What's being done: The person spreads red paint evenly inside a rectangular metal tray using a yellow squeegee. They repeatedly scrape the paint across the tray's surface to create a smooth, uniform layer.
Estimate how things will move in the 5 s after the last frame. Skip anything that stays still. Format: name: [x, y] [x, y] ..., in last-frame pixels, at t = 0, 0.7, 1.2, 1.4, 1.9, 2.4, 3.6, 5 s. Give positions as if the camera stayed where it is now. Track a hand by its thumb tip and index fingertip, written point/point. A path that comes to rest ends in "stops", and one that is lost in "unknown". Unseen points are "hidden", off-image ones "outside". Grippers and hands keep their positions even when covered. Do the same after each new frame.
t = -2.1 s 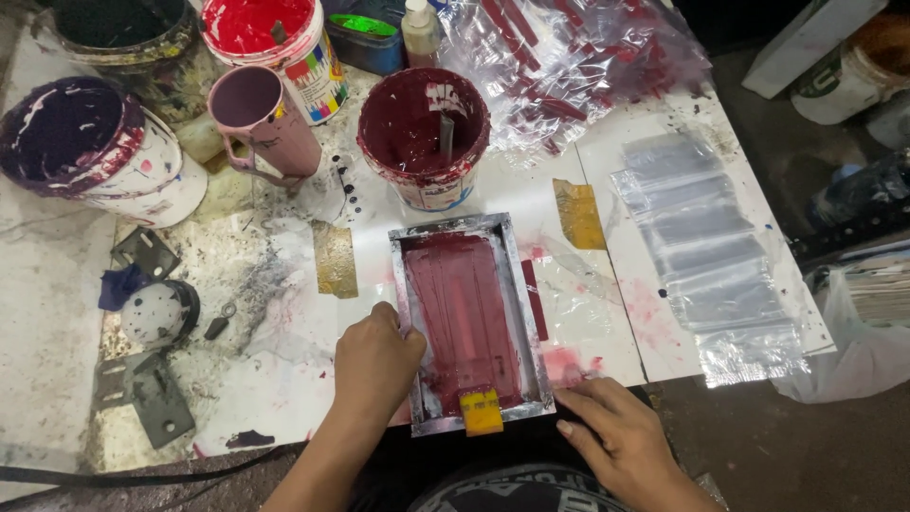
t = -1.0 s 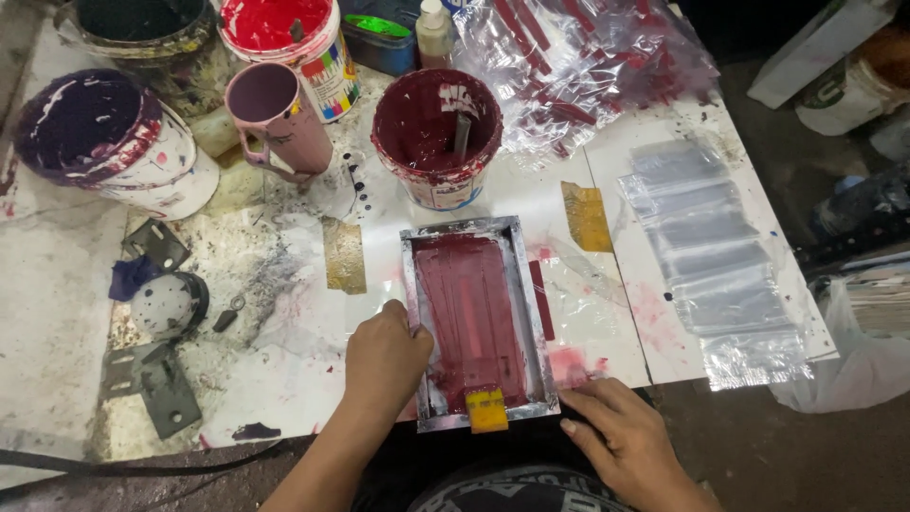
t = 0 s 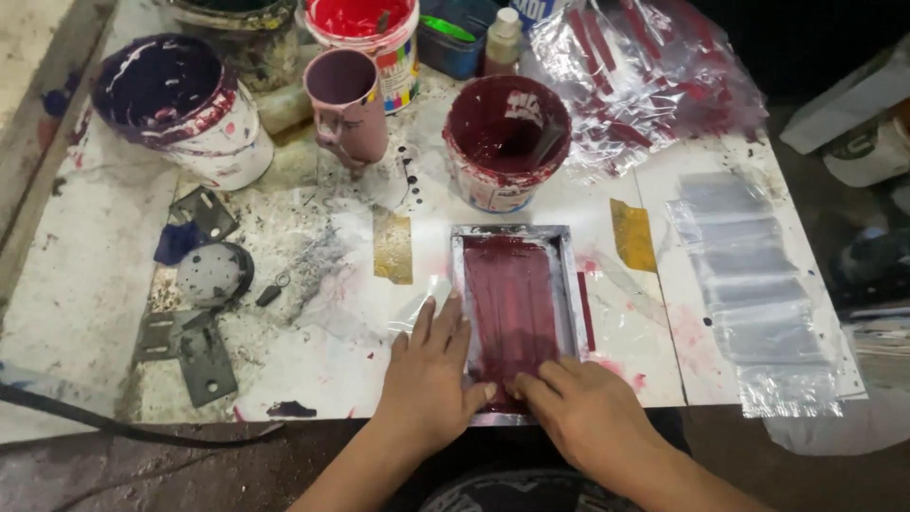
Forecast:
yellow squeegee: [520, 394] [479, 245] [528, 378] [521, 268] [519, 342] [539, 277] [524, 251] [519, 402]
left hand: [495, 386]/[467, 319] [498, 427]/[468, 320] stops
right hand: [528, 399]/[520, 379] [484, 243]/[483, 239] [534, 393]/[528, 394] [528, 271]/[518, 262] [540, 368]/[513, 335] [538, 280]/[544, 281] [519, 261]/[522, 240] [514, 409]/[522, 408]

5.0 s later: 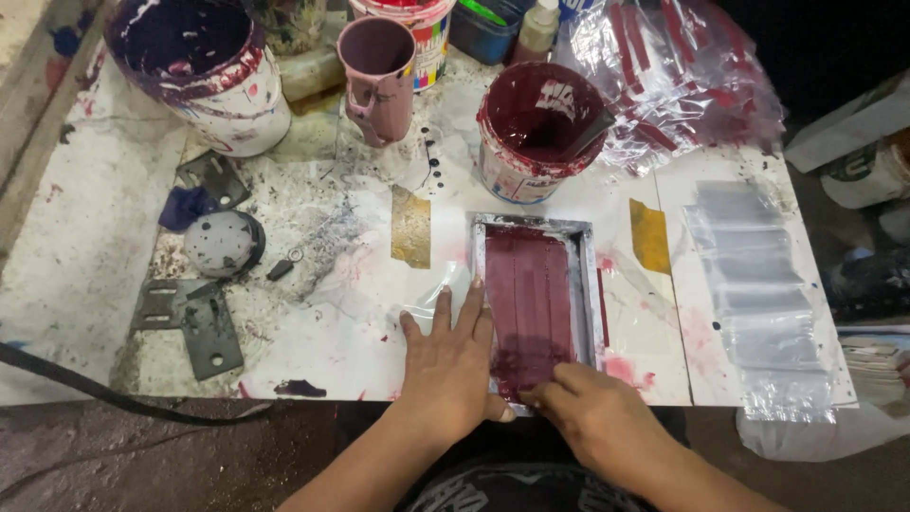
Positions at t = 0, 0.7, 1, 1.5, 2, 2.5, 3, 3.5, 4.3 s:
yellow squeegee: [535, 397] [545, 244] [539, 232] [542, 237] [533, 392] [546, 273] [530, 355] [542, 394] [539, 333]
right hand: [533, 403]/[541, 402] [544, 252]/[539, 232] [539, 239]/[534, 217] [556, 244]/[551, 230] [552, 413]/[533, 391] [552, 275]/[552, 265] [547, 370]/[526, 352] [546, 411]/[536, 395] [554, 356]/[537, 330]

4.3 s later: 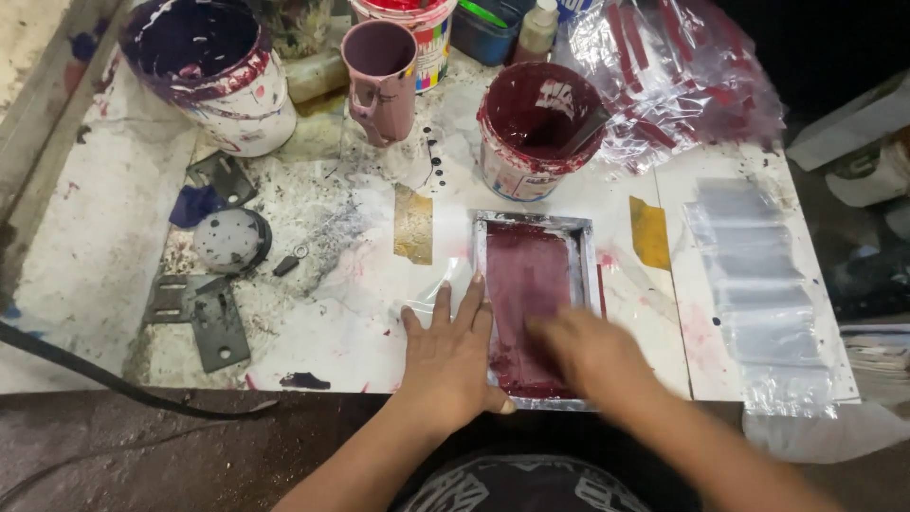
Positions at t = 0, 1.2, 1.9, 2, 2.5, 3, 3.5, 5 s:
yellow squeegee: [539, 329] [549, 238] [535, 249] [535, 267] [541, 374] [554, 245] [534, 240] [541, 344]
right hand: [553, 351]/[537, 326] [552, 245]/[549, 239] [541, 247]/[539, 243] [540, 272]/[537, 256] [539, 376]/[553, 380] [555, 248]/[550, 242] [546, 237]/[541, 232] [541, 347]/[543, 353]

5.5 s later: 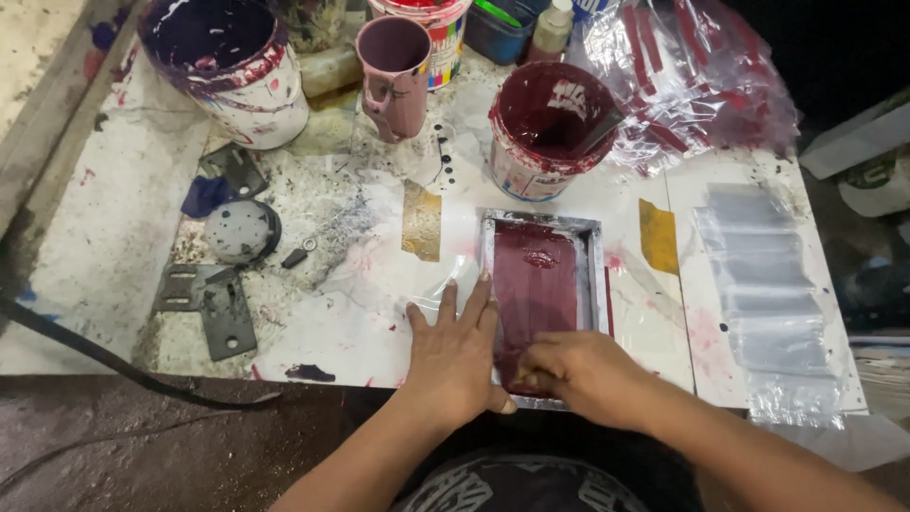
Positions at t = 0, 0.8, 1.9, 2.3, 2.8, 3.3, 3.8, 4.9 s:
rectangular metal screen frame: [545, 309] [544, 307] [543, 307] [542, 307] [540, 308] [542, 312] [545, 312] [447, 290]
yellow squeegee: [529, 374] [536, 244] [535, 249] [532, 372] [556, 397] [494, 386] stops
left hand: [512, 412]/[490, 309] [512, 408]/[490, 304] [513, 408]/[492, 306] [512, 410]/[490, 304] [513, 410]/[489, 298] [488, 322]/[464, 305] [488, 315]/[470, 323] [382, 311]/[379, 320]
right hand: [527, 380]/[528, 375] [546, 248]/[545, 245] [547, 247]/[546, 244] [551, 393]/[539, 374] [543, 424]/[546, 391] [673, 342]/[668, 324] [677, 354]/[663, 332] [675, 353]/[663, 334]

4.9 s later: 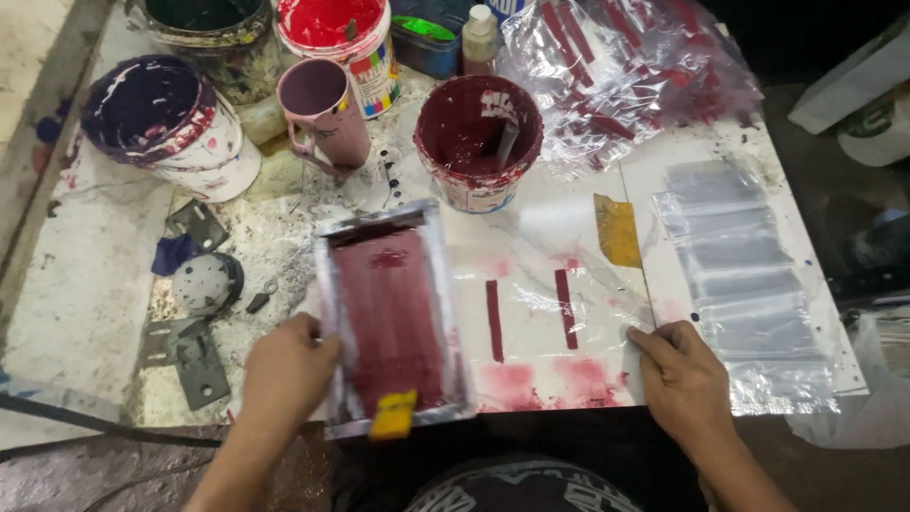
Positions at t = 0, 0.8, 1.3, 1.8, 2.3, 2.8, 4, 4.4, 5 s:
rectangular metal screen frame: [391, 317] [404, 332] [415, 332] [417, 329] [419, 327] [422, 327] [413, 326] [413, 326] [405, 329]
left hand: [333, 344]/[334, 352] [347, 347]/[334, 356] [360, 344]/[351, 351] [362, 342]/[354, 347] [366, 340]/[354, 347] [368, 340]/[357, 347] [346, 335]/[334, 327] [334, 338]/[324, 324] [364, 373]/[357, 331]
right hand: [646, 349]/[632, 331] [656, 347]/[648, 326] [659, 345]/[649, 327] [662, 344]/[650, 325] [664, 344]/[652, 326] [662, 344]/[652, 326] [640, 364]/[632, 350] outside [414, 473]/[394, 414]

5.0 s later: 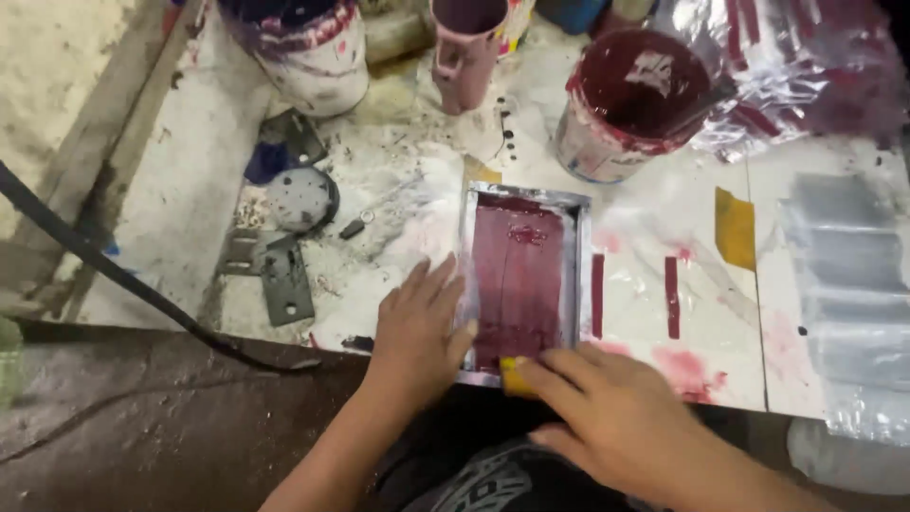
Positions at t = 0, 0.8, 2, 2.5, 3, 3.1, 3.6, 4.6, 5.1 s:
yellow squeegee: [516, 375] [519, 217] [528, 207] [524, 366] [529, 374] [529, 375] [521, 364] [519, 220] [535, 214]
left hand: [468, 325]/[462, 280] [503, 384]/[470, 289] [510, 386]/[469, 295] [510, 388]/[469, 292] [505, 377]/[466, 287] [507, 368]/[466, 290] [497, 367]/[469, 288] [496, 384]/[469, 290] [495, 381]/[470, 295]
right hand: [536, 433]/[524, 370] [531, 220]/[528, 214] [537, 214]/[536, 210] [529, 377]/[520, 362] [534, 400]/[539, 348] [551, 386]/[556, 335] [526, 385]/[522, 368] [525, 213]/[526, 209] [534, 217]/[540, 214]

